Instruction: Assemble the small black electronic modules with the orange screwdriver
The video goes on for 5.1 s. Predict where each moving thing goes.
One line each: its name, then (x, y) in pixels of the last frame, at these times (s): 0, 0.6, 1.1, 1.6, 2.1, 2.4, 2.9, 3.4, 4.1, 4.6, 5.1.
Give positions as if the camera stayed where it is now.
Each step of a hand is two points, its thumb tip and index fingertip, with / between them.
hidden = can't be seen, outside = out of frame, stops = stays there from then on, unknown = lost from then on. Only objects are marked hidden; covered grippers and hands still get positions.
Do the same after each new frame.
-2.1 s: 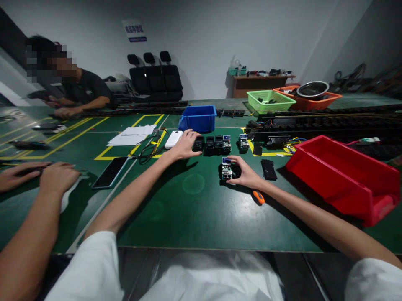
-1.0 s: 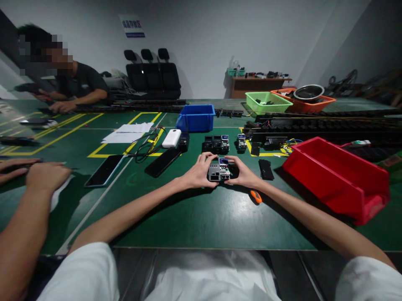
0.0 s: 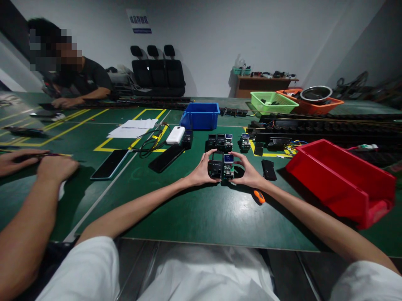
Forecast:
black plastic module casing: (215, 166) (216, 167) (210, 159) (212, 161) (208, 161) (206, 159) (207, 159) (208, 160) (211, 164) stops
green circuit board with small display: (228, 166) (227, 165) (220, 159) (222, 160) (218, 161) (217, 158) (218, 158) (220, 161) (223, 164) stops
orange-handled screwdriver: (257, 193) (257, 193) (257, 193) (257, 193) (257, 193) (257, 193) (256, 172) (253, 173) stops
left hand: (221, 182)/(217, 150) (225, 183)/(215, 148) (221, 173)/(207, 144) (220, 173)/(209, 146) (218, 170)/(206, 148) (216, 167)/(204, 148) (217, 168)/(205, 147) (218, 170)/(206, 147) (221, 175)/(210, 149) stops
right hand: (231, 181)/(232, 153) (229, 180)/(231, 153) (221, 172)/(225, 146) (222, 177)/(228, 147) (222, 178)/(224, 148) (231, 175)/(229, 162) (248, 161)/(243, 155) (221, 163)/(219, 160) (222, 164)/(224, 163) stops

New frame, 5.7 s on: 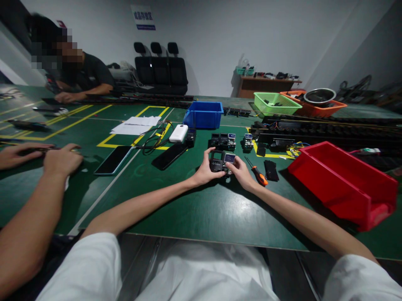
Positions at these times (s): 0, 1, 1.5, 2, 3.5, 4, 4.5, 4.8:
left hand: (226, 174)/(216, 149) (226, 174)/(216, 148) (226, 174)/(215, 149) (226, 174)/(216, 149) (223, 166)/(211, 148) (216, 160)/(220, 157) (213, 155)/(217, 154) (215, 155)/(217, 153)

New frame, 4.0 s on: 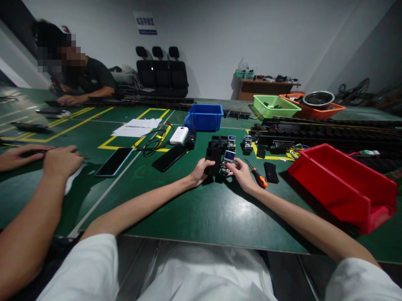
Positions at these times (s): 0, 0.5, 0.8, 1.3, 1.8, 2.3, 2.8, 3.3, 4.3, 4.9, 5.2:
left hand: (216, 162)/(220, 159) (213, 157)/(217, 156) (215, 157)/(217, 155) (217, 159)/(218, 157) (221, 163)/(221, 159) (219, 161)/(219, 157) (219, 162)/(221, 157) (220, 163)/(220, 157) (219, 161)/(223, 160) (223, 175)/(224, 165) (223, 176)/(225, 161)
right hand: (228, 164)/(227, 161) (228, 164)/(226, 161) (228, 164)/(230, 163) (226, 166)/(231, 165) (226, 166)/(234, 165) (225, 168)/(229, 164) (227, 167)/(231, 163) (225, 169)/(229, 164) (225, 168)/(229, 159) (224, 169)/(226, 158) (228, 165)/(231, 156)

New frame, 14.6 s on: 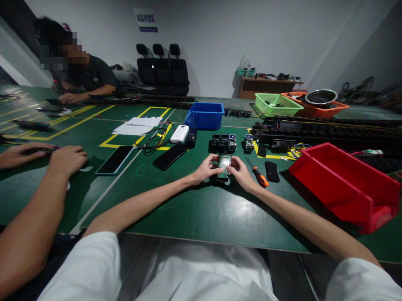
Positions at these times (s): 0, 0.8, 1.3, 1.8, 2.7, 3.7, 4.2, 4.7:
left hand: (225, 170)/(221, 160) (225, 170)/(221, 160) (225, 171)/(221, 161) (225, 171)/(221, 161) (224, 171)/(221, 160) (224, 170)/(221, 160) (220, 162)/(221, 158) (222, 163)/(222, 158)

